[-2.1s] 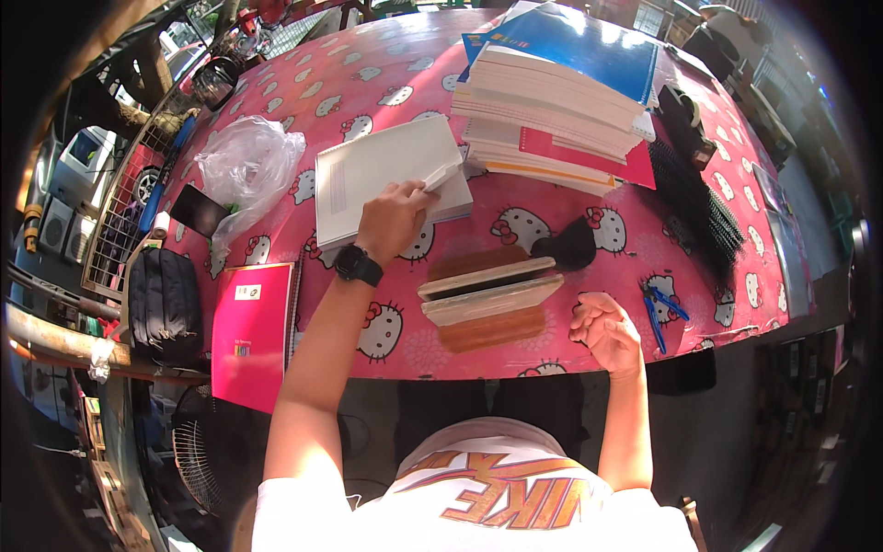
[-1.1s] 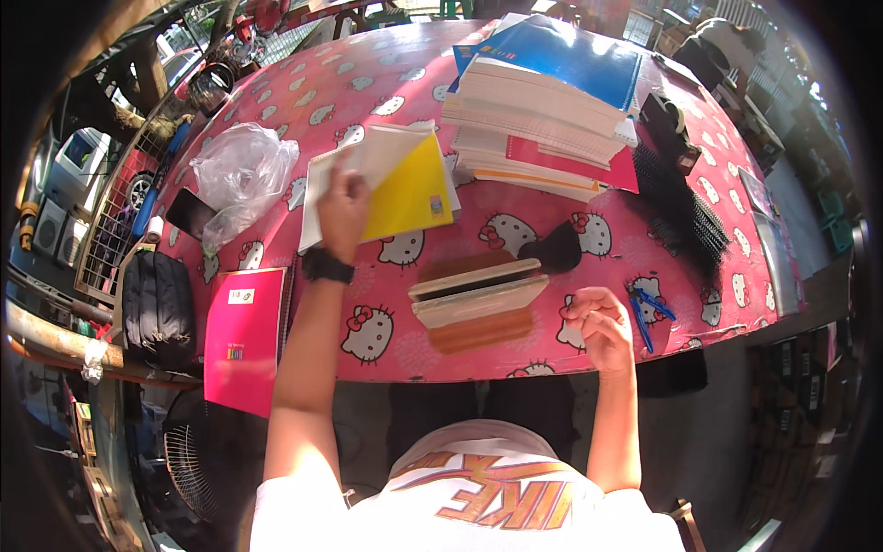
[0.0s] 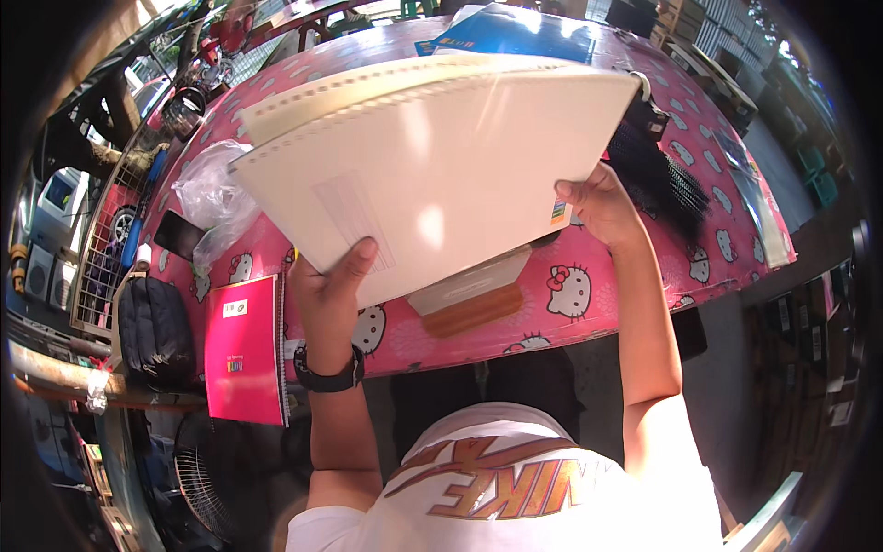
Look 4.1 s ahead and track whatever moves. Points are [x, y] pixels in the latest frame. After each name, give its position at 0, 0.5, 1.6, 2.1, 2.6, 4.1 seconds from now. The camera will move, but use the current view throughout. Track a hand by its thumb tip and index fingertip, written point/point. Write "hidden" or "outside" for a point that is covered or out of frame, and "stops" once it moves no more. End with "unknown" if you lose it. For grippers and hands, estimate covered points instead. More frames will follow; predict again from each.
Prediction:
white notebook: [439, 177] [468, 193] [409, 276] [403, 282] [408, 289] [416, 259]
left hand: [358, 237]/[350, 218] [398, 247]/[385, 224] [278, 212]/[288, 202] [278, 235]/[295, 212] [280, 234]/[296, 227] [552, 301]/[530, 254]
right hand: [556, 186]/[542, 161] [572, 211]/[564, 192] [507, 323]/[523, 283] [503, 315]/[512, 311] [601, 239]/[579, 244] [683, 245]/[681, 208]

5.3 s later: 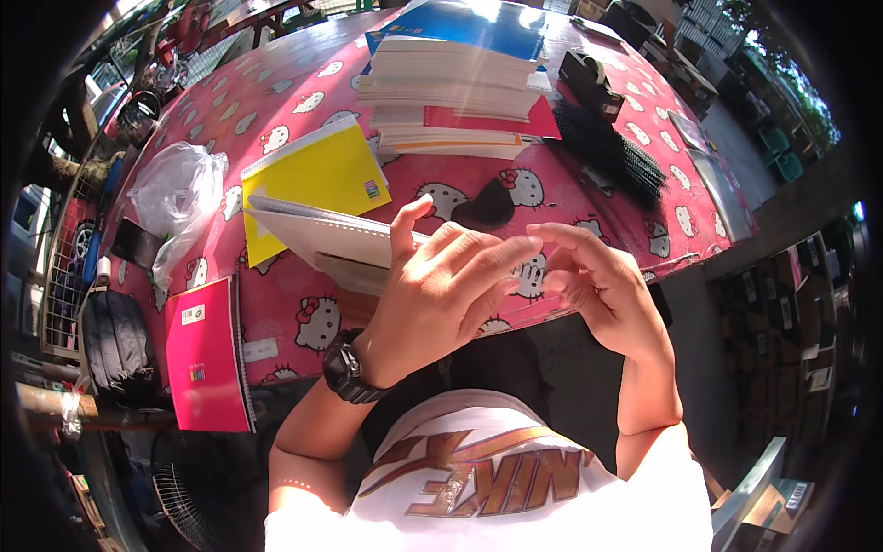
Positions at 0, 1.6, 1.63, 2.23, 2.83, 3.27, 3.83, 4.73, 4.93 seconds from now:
white notebook: [370, 248] [340, 253] [338, 256] [384, 255] [380, 260] [387, 254] [383, 271] [393, 264] [395, 264]
wooden slotted stand: [356, 283] [329, 274] [329, 275] [408, 313] [394, 317] [380, 291] [376, 310] stops
black rubber pad: [486, 206] [533, 253] [515, 235] [503, 195] [457, 194] [443, 194] [401, 213] [365, 192] [341, 191]
black spiral coil: [573, 276] [541, 279] [541, 280] [532, 268] [520, 262] [473, 261] [469, 262] [438, 240] [416, 245]
left hand: [514, 287]/[525, 250] [484, 274]/[457, 238] [480, 274]/[454, 238] [454, 260]/[416, 202] [447, 257]/[364, 152] [301, 225]/[291, 187] [307, 247]/[284, 226] [298, 245]/[278, 217] [294, 248]/[277, 220]
right hand: [552, 279]/[537, 225] [561, 241]/[510, 229] [531, 241]/[511, 222] [512, 197]/[478, 198] [441, 205]/[449, 195] [467, 189]/[397, 178] [422, 203]/[386, 198] [367, 195]/[357, 196] [350, 171]/[342, 191]

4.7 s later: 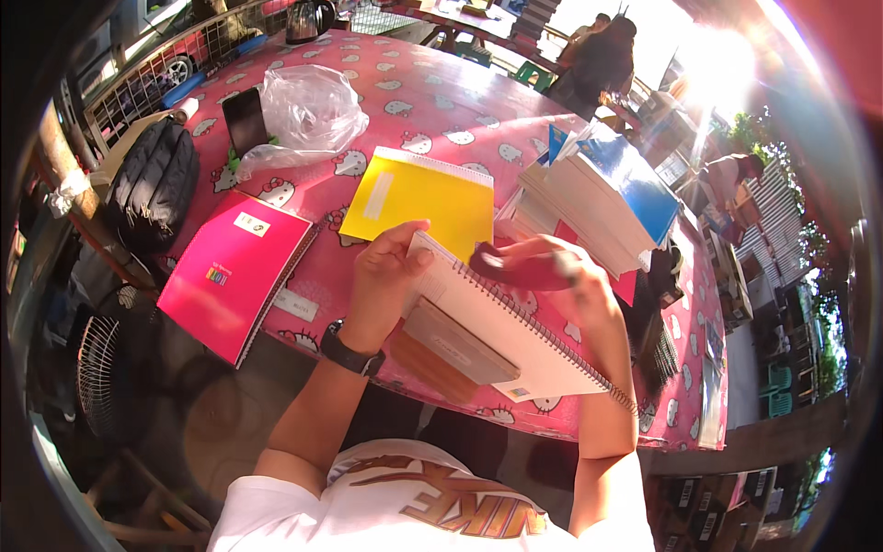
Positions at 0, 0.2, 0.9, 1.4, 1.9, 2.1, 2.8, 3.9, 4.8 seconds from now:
white notebook: [494, 328] [494, 329] [489, 332] [511, 309] [515, 311] [514, 316] [484, 312] [482, 316] [195, 196]
black rubber pad: [521, 266] [513, 255] [553, 314] [565, 332] stops
black spiral coil: [549, 335] [541, 331] [517, 321] [521, 290] [539, 294] [544, 299] [566, 291] [570, 293] [226, 203]
left hand: [431, 260]/[428, 224] [422, 258]/[422, 225] [432, 318]/[438, 277] [433, 312]/[419, 276] [430, 299]/[424, 283] [433, 298]/[428, 285] [437, 282]/[434, 272] [438, 283]/[433, 271] [209, 255]/[202, 235]
right hand: [538, 276]/[500, 260] [542, 252]/[503, 252] [536, 287]/[545, 262] [589, 302]/[599, 271] [443, 299]/[447, 275] [442, 305]/[452, 283] [464, 291]/[453, 272] [450, 291]/[451, 270] [532, 335]/[537, 305]

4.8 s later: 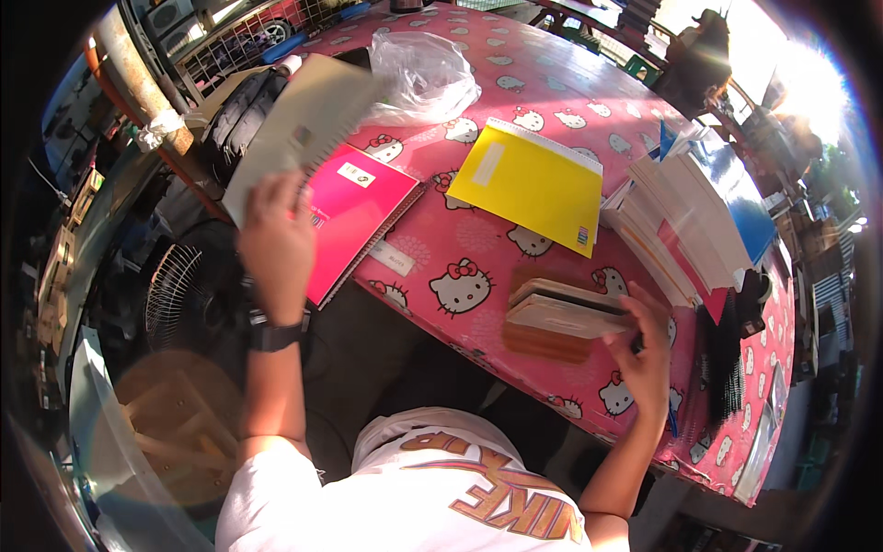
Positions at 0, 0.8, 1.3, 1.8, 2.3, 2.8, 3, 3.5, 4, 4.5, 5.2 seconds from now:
white notebook: [297, 138] [336, 219] stops
yellow notebook: [531, 184] [531, 184] [543, 174] [537, 167] [583, 309] [611, 227] [612, 232] [589, 294] [594, 286] [596, 292] [611, 290]
black spiral coil: [331, 145] [405, 253] stops
left hand: [307, 195]/[302, 175] [515, 234]/[521, 210] [541, 218]/[537, 204] [536, 195]/[533, 184] [548, 390]/[579, 367] [495, 216]/[486, 176] [527, 229]/[508, 166] [528, 292]/[526, 273] [512, 163]/[522, 149] [495, 162]/[503, 177] [640, 392]/[678, 329]
right hand: [620, 329]/[631, 299] [624, 362]/[631, 351] [611, 359]/[617, 348] [611, 361]/[619, 347] [675, 338]/[652, 316] [670, 316]/[686, 284] [658, 304]/[667, 279] [621, 336]/[627, 314] [662, 344]/[663, 325] [669, 346]/[670, 329] [742, 409]/[747, 395]

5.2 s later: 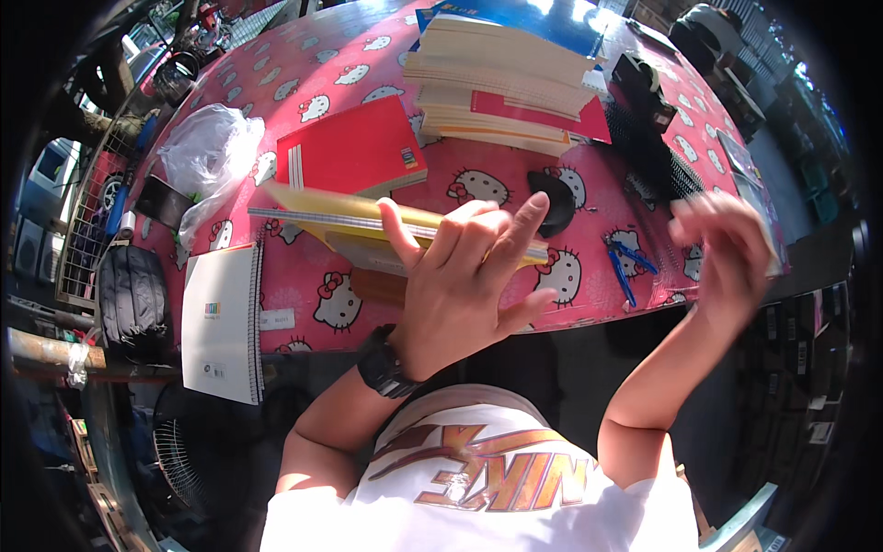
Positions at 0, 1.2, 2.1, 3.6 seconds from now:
wooden slotted stand: [375, 270] [375, 270] [375, 270] [358, 266]
black rubber pad: [553, 201] [553, 201] [553, 201] [514, 184]
black spiral coil: hidden [630, 311] [600, 269] [586, 322]
left hand: [544, 287]/[521, 200] [493, 232]/[515, 229] [498, 244]/[511, 238] [522, 270]/[516, 246]
right hand: [694, 221]/[686, 202] [620, 229]/[608, 206] [589, 260]/[567, 236] [516, 208]/[521, 180]

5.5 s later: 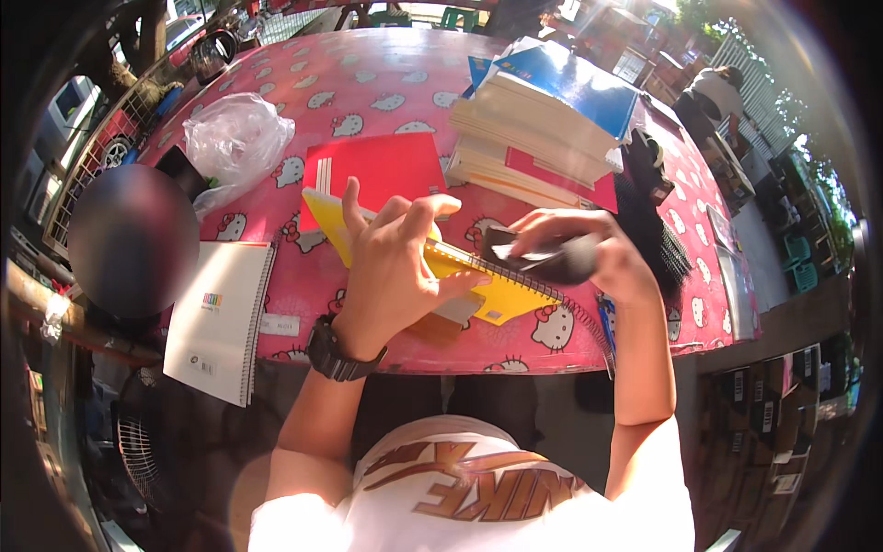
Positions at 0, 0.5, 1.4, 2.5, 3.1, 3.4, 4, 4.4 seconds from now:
yellow notebook: [435, 262] [426, 261] [440, 258] [437, 264] [441, 262] [436, 267] [450, 260] [446, 235]
wooden slotted stand: [444, 317] [434, 319] [419, 301] [413, 311] [409, 307] [409, 305] [414, 305] [428, 295]
black rubber pad: [538, 255] [506, 236] hidden [489, 209] [462, 211] [438, 200] [443, 187] hidden
black spiral coil: [577, 312] [567, 302] [552, 246] [535, 273] [523, 271] [509, 274] [496, 243] [454, 198]
left hand: [482, 277]/[453, 208] [487, 273]/[421, 151] [383, 241]/[338, 215] [428, 254]/[395, 231] [372, 229]/[352, 187] [352, 220]/[341, 188] [359, 218]/[349, 186] [392, 254]/[379, 244]
right hand: [523, 237]/[519, 232] [495, 228]/[486, 223] [488, 272]/[485, 237] [498, 234]/[487, 205] [469, 221]/[454, 195] [462, 215]/[440, 195] [451, 204]/[438, 186] [574, 276]/[567, 252]

